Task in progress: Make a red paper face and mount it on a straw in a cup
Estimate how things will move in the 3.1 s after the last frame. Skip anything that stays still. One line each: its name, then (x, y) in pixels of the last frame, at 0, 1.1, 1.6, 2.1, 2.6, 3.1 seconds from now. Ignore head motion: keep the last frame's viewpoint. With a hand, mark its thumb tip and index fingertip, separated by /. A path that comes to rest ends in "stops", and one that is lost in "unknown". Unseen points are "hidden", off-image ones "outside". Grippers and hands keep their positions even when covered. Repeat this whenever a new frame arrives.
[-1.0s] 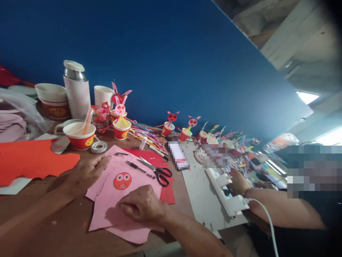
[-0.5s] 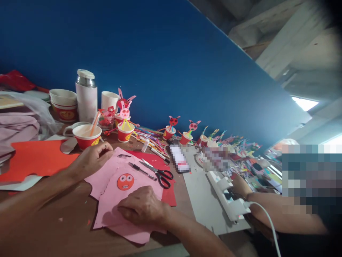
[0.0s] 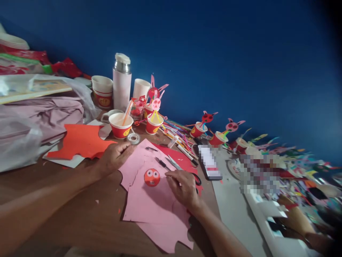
right hand: (169, 176)/(165, 177) (171, 166)/(170, 166) (171, 167)/(171, 166) stops

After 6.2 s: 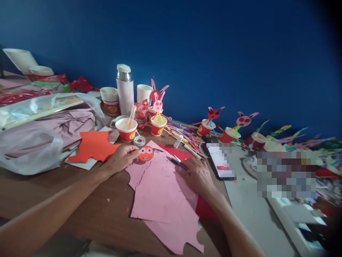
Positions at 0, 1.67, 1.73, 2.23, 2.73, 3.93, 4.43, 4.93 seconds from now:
roll of tape: (139, 141) (139, 141) (139, 141) (139, 141) hidden (151, 146) (126, 138) (101, 128)
red paper cup with straws: (127, 129) (127, 129) (127, 129) (127, 129) (127, 129) (127, 129) (149, 140) (137, 132)
left hand: (143, 151)/(141, 157) (138, 153)/(132, 158) (137, 152)/(131, 157) (95, 132)/(87, 143) unknown
right hand: (180, 167)/(182, 166) (199, 158)/(197, 162) (194, 160)/(193, 163) (175, 173)/(176, 172) (174, 172)/(175, 173) (176, 170)/(174, 168) (163, 147)/(163, 145) (147, 133)/(146, 135)

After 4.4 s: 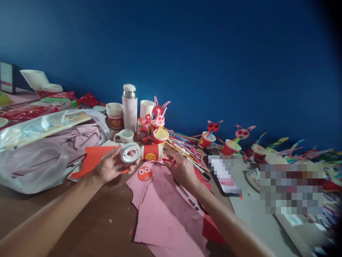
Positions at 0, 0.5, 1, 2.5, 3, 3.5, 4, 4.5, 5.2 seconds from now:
roll of tape: (131, 153) (108, 144) (111, 146) (159, 185) (157, 193) (161, 193) (157, 194) (155, 196) (156, 198)
red paper cup with straws: (152, 153) (141, 146) (136, 150) stops
left hand: (125, 145)/(134, 153) (102, 135)/(113, 148) (102, 136)/(115, 147) (153, 192)/(157, 194) (147, 198)/(156, 203) (158, 192)/(158, 195) (152, 194)/(156, 195) (150, 197)/(160, 199) (145, 202)/(158, 203)
right hand: (167, 161)/(166, 158) (152, 148)/(150, 150) (143, 153)/(142, 155) (161, 189)/(162, 181) (155, 198)/(156, 191) (156, 195)/(155, 193) (157, 196)/(153, 193) (154, 199)/(152, 194) (156, 201)/(152, 197)

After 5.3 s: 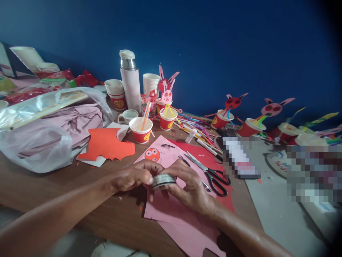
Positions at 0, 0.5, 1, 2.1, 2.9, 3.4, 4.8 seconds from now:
left hand: (153, 183)/(166, 186) (150, 185)/(166, 187) (152, 188)/(167, 187) (151, 188)/(168, 188) (154, 189)/(172, 185) (152, 188)/(169, 188) (154, 191)/(170, 187)

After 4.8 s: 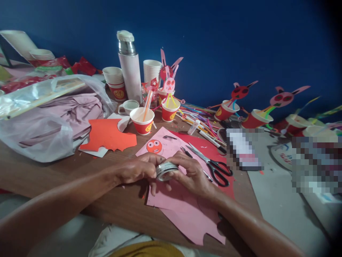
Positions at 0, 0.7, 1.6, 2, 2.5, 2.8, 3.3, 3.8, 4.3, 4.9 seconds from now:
roll of tape: (167, 171) (166, 170) (168, 169) (166, 170) (167, 170) (166, 170) (166, 170) (167, 170) (167, 169) (171, 163)
left hand: (156, 180)/(172, 177) (156, 180)/(172, 178) (161, 173)/(170, 174) (156, 176)/(169, 175) (161, 171)/(171, 173) (157, 174)/(171, 173) (159, 171)/(169, 174) (160, 170)/(169, 174) (159, 172)/(170, 174) (161, 167)/(170, 170)
right hand: (166, 173)/(161, 169) (166, 172)/(161, 167) (168, 170)/(163, 167) (166, 172)/(161, 169) (168, 170)/(162, 167) (169, 170)/(161, 166) (168, 171)/(161, 167) (168, 170)/(162, 166) (169, 169)/(162, 164) (174, 163)/(167, 156)

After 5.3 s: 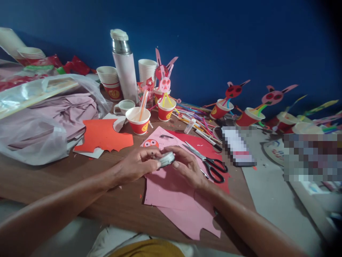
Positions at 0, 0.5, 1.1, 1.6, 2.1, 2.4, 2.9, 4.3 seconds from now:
roll of tape: (166, 160) (165, 163) (162, 162) (163, 168) stops
left hand: (161, 165)/(163, 165) (162, 165)/(160, 169) (163, 156)/(158, 167) (163, 160)/(153, 169) (162, 156)/(152, 170) (163, 158)/(151, 170) (163, 158)/(151, 171) (163, 158)/(154, 172)
right hand: (171, 164)/(165, 150) (168, 169)/(161, 157) (165, 168)/(162, 160) (167, 175)/(163, 167) (169, 173)/(165, 169) (164, 175)/(161, 167) (164, 176)/(162, 168) (165, 173)/(164, 169)

